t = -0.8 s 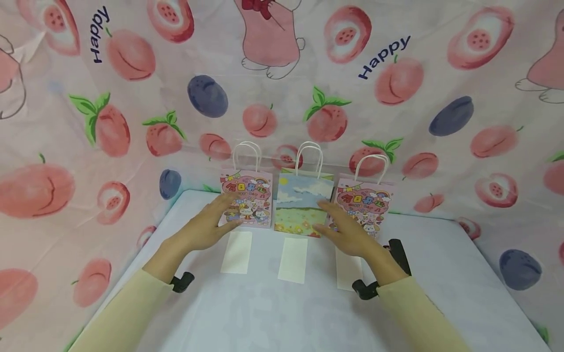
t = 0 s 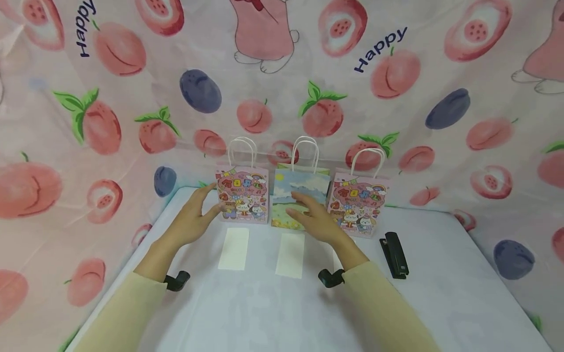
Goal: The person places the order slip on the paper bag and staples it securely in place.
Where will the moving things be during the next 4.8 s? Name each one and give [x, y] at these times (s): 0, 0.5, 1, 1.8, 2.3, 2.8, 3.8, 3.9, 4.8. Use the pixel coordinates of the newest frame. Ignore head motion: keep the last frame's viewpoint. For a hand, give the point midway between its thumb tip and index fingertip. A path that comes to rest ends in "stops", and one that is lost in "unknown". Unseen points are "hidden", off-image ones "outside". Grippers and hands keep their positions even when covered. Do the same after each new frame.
pink cartoon paper bag: [242, 195] [242, 195] [242, 195] [242, 195] [242, 195] [241, 193] [243, 204] [244, 206] [299, 234]
left hand: [221, 193] [218, 194] [219, 192] [220, 191] [220, 189] [221, 189] [216, 201] [218, 203] [271, 227]
right hand: [290, 201] [274, 200] [270, 199] [269, 200] [266, 200] [265, 199] [277, 212] [280, 212] [319, 231]

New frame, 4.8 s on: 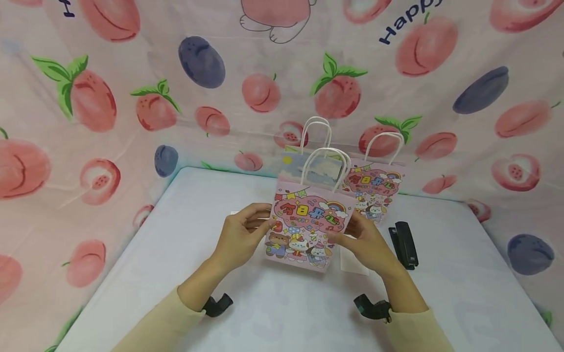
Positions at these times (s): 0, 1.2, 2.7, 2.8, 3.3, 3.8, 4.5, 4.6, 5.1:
pink cartoon paper bag: [308, 225] [322, 242] [322, 264] stops
left hand: [278, 217] [301, 231] [300, 262] [299, 262] [286, 246] [247, 213] [239, 218] stops
right hand: [329, 222] [346, 235] [336, 263] stops

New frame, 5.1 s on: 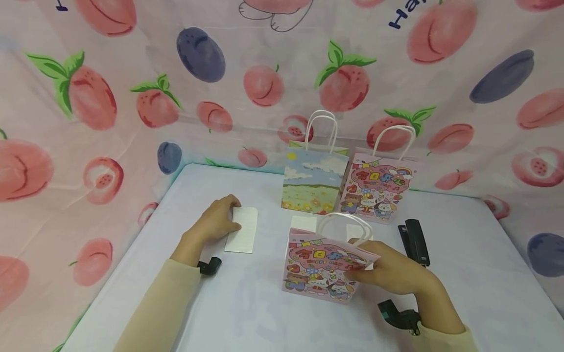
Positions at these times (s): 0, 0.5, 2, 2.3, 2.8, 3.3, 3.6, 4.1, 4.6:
white order slip: [241, 230] [244, 228] [254, 220] [253, 222] [252, 232] [274, 247] [295, 258] [317, 257] [321, 252]
left hand: [242, 216] [241, 209] [250, 203] [252, 208] [256, 222] [270, 235] [287, 244] [312, 246] [319, 236]

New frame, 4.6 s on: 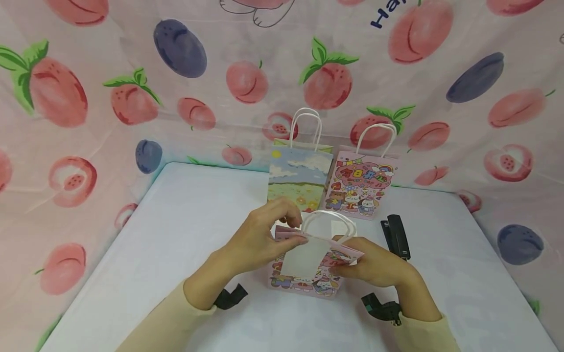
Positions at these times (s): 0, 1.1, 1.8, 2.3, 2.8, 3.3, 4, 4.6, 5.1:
left hand: [304, 235] [309, 244] [306, 246] [299, 250] [303, 249] stops
right hand: [326, 265] [327, 243] [329, 245] [330, 248] [330, 249] [378, 216] [406, 210] [401, 222] [401, 226]

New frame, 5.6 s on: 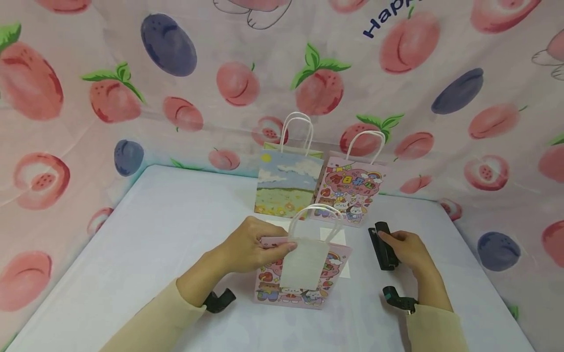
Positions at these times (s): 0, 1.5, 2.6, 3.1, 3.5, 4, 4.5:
black stapler: [383, 245] [387, 222] [395, 206] [388, 211] [358, 208] hidden [313, 262]
right hand: [388, 234] [390, 213] [394, 206] [394, 211] [398, 219] [376, 244] [344, 259]

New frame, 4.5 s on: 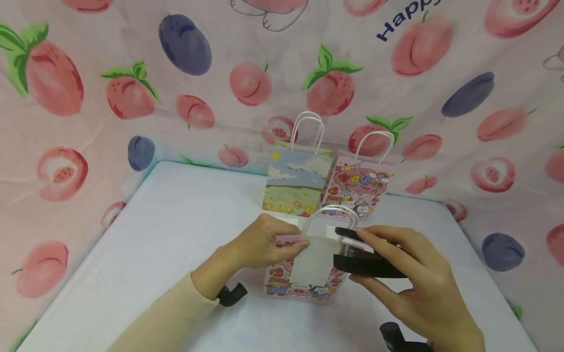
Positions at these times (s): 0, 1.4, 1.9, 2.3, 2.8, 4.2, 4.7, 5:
white order slip: [314, 261] [307, 264] [305, 264] [309, 265] [311, 266] [310, 270] stops
black stapler: [370, 254] [330, 248] [320, 251] [318, 249] [317, 250] [316, 251] stops
left hand: [305, 250] [304, 249] [304, 246] [302, 245] [318, 254] stops
right hand: [357, 255] [329, 245] [328, 245] [328, 242] [320, 240] [328, 246] stops

